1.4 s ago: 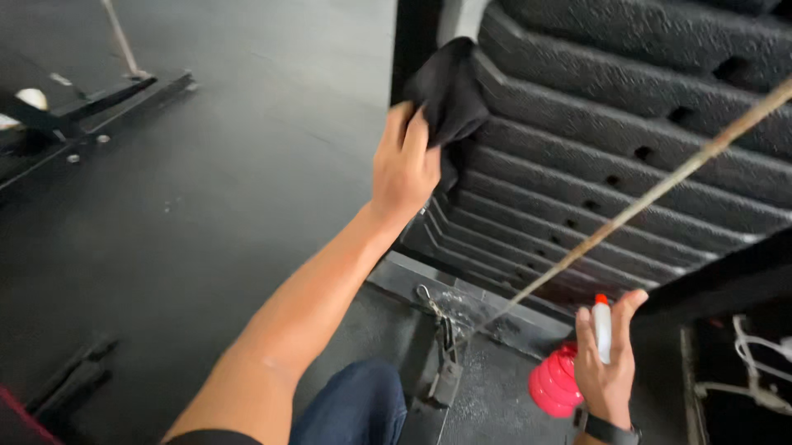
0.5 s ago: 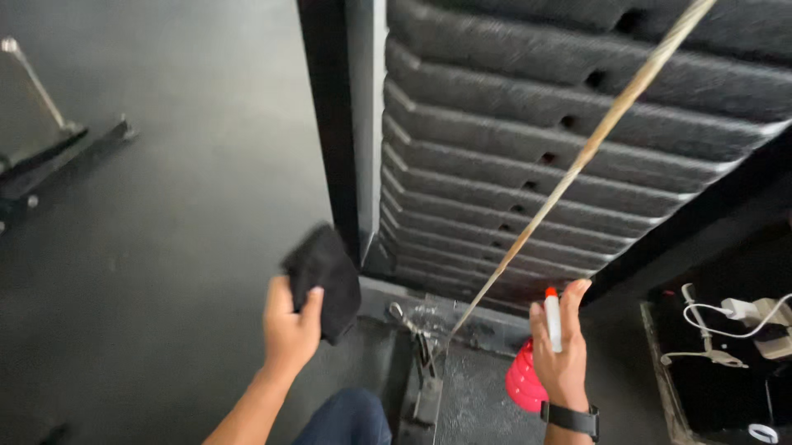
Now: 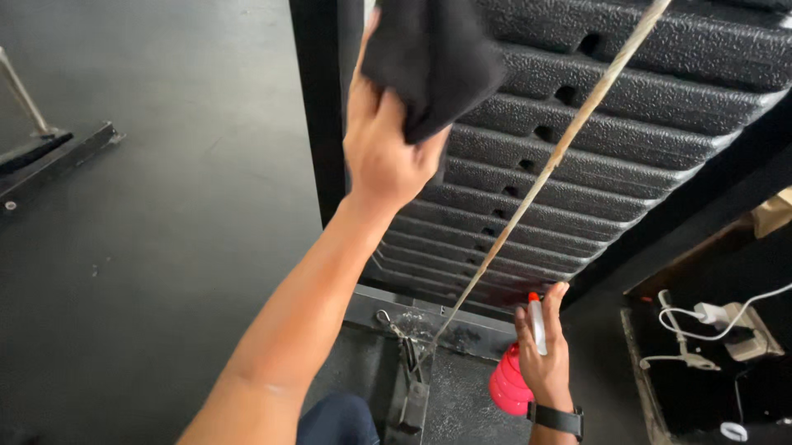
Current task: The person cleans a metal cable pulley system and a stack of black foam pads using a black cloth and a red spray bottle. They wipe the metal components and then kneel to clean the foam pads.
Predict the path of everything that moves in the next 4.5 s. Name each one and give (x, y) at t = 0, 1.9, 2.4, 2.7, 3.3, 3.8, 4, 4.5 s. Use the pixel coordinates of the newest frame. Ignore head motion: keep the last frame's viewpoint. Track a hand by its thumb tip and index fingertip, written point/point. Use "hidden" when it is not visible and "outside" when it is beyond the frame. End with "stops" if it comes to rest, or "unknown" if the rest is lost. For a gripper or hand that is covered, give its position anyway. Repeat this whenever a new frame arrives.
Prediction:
black cloth: (431, 62) (403, 85) (414, 275) (488, 71) (368, 325) (449, 385) (480, 405) (492, 405)
red spray bottle: (516, 368) (511, 364) (516, 363) (517, 365) (538, 393) outside outside outside
left hand: (451, 110)/(409, 75) (416, 120)/(374, 106) (408, 284)/(401, 288) (448, 132)/(427, 83) (355, 340)/(360, 318) (433, 359)/(445, 361) (466, 372)/(491, 389) (488, 376)/(496, 378)
right hand: (521, 314)/(561, 283) (521, 311)/(565, 281) (521, 312)/(565, 283) (522, 313)/(566, 284) (542, 339)/(566, 303) (542, 391)/(527, 381) (524, 394)/(532, 397) (560, 395)/(553, 382)

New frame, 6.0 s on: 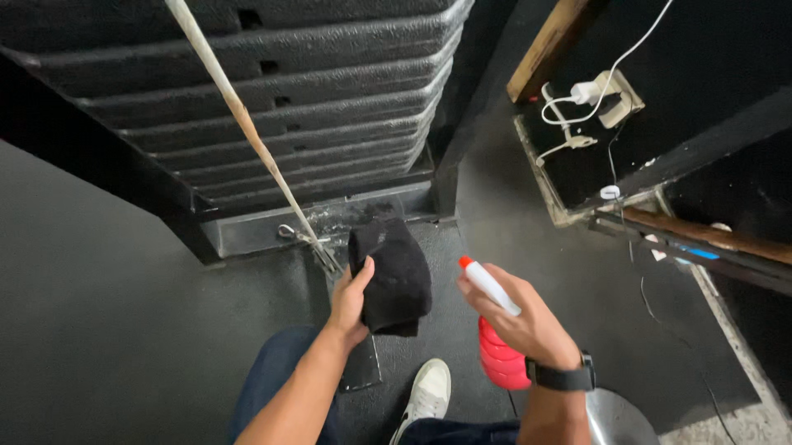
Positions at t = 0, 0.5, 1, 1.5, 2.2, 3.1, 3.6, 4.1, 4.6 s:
black cloth: (392, 274) (386, 270) (392, 289) (456, 239) (723, 34) outside outside (553, 21) (451, 31)
red spray bottle: (501, 340) (499, 339) (519, 307) (510, 287) (524, 290) (536, 301) (536, 295) (529, 288) (535, 293)
left hand: (374, 257)/(375, 249) (365, 253)/(365, 246) (371, 264)/(382, 254) outside (698, 25)/(652, 18) unknown
right hand: (463, 299)/(463, 283) (456, 299)/(456, 287) (502, 254)/(508, 260) (508, 225)/(507, 226) (522, 226)/(520, 225) (538, 232)/(534, 234) (531, 231)/(539, 220) (523, 228)/(533, 217) (534, 230)/(539, 222)

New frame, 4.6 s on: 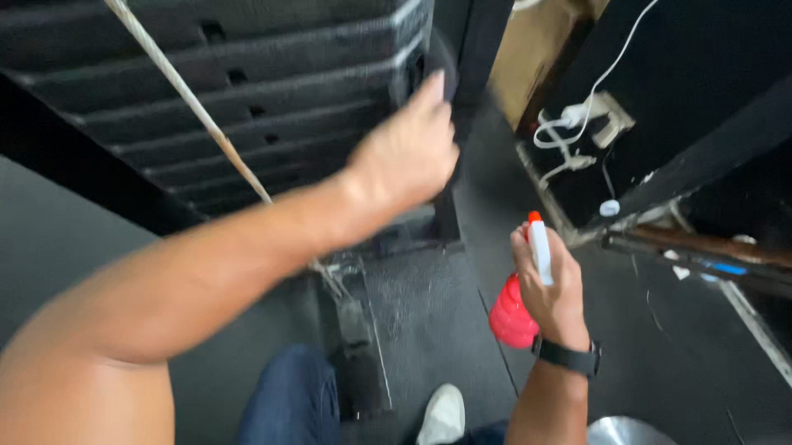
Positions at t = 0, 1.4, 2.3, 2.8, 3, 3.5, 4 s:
black cloth: (421, 72) hidden (315, 135) (337, 172) (356, 150) (355, 215) (358, 221)
red spray bottle: (517, 303) (513, 309) (504, 292) (509, 299) (504, 297) (513, 304) (499, 297)
right hand: (511, 242)/(517, 235) (509, 243)/(510, 253) (497, 233)/(497, 234) (503, 238)/(504, 236) (500, 238)/(502, 231) (509, 242)/(509, 237) (497, 240)/(498, 233)

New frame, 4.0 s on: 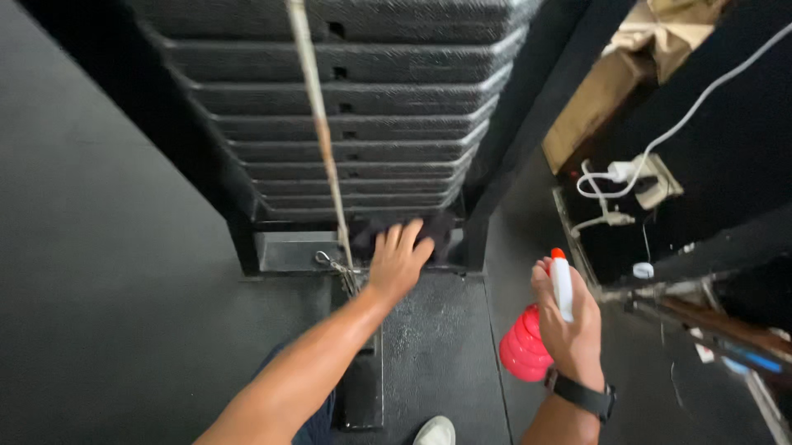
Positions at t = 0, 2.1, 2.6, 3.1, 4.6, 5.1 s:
black cloth: (402, 231) (252, 167) (271, 151) (177, 163) (227, 133) (312, 231)
red spray bottle: (531, 331) (544, 336) (542, 336) (537, 337) (542, 343) (550, 350)
left hand: (421, 255)/(426, 248) (253, 181)/(247, 152) (285, 178)/(275, 175) (150, 169)/(142, 152) (241, 142)/(181, 127) (334, 245)/(328, 245)
right hand: (540, 275)/(539, 269) (546, 282)/(550, 280) (546, 283)/(553, 282) (541, 282)/(546, 279) (544, 284)/(546, 280) (553, 290)/(554, 289)

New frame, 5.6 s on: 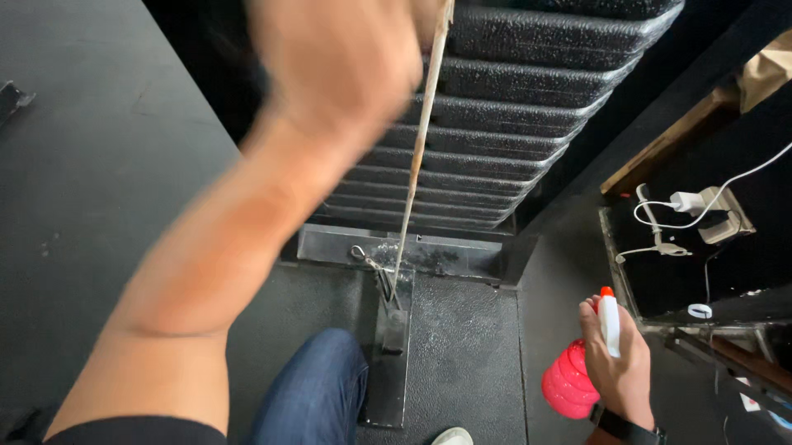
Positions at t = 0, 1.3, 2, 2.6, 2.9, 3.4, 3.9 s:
black cloth: hidden (368, 215) (333, 217) (333, 234) (241, 84) (322, 231) outside
red spray bottle: (577, 368) (555, 354) (559, 358) (570, 366) (567, 360) (571, 359) (553, 355)
left hand: (445, 33)/(421, 28) (371, 240)/(372, 243) (327, 234)/(321, 218) (326, 262)/(316, 248) (259, 121)/(220, 83) (318, 250)/(301, 231) outside
right hand: (585, 309)/(587, 307) (574, 300)/(569, 302) (578, 300)/(578, 302) (588, 308)/(589, 308) (572, 300)/(573, 299) (583, 303)/(584, 301) (561, 303)/(563, 304)

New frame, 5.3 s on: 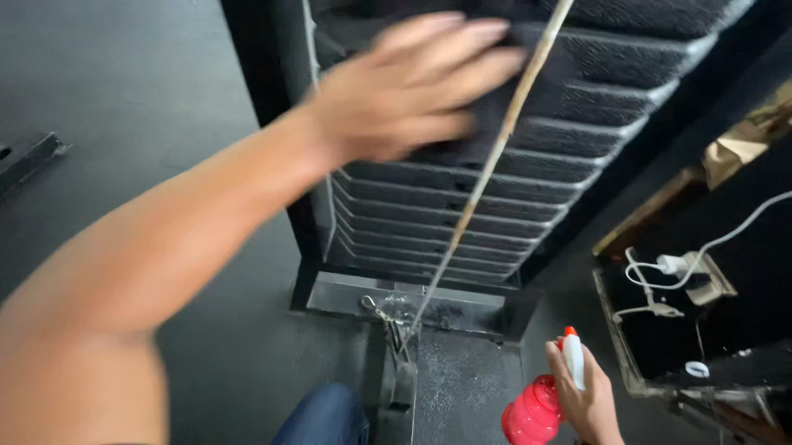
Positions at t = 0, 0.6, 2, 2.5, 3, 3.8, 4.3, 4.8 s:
black cloth: (476, 105) (474, 117) (393, 148) (313, 97) (216, 36) (343, 99) (373, 206) (247, 25)
red spray bottle: (540, 402) (532, 406) (529, 351) (505, 346) (473, 354) (505, 331) (511, 335) (467, 340)
left hand: (481, 129)/(498, 100) (475, 188)/(496, 171) (387, 160)/(378, 121) unknown
right hand: (552, 350)/(553, 352) (544, 347)/(544, 353) (466, 325)/(476, 300) (447, 322)/(460, 294) (457, 315)/(479, 327) (456, 301)/(465, 308) (451, 306)/(457, 305) (449, 310)/(462, 306)

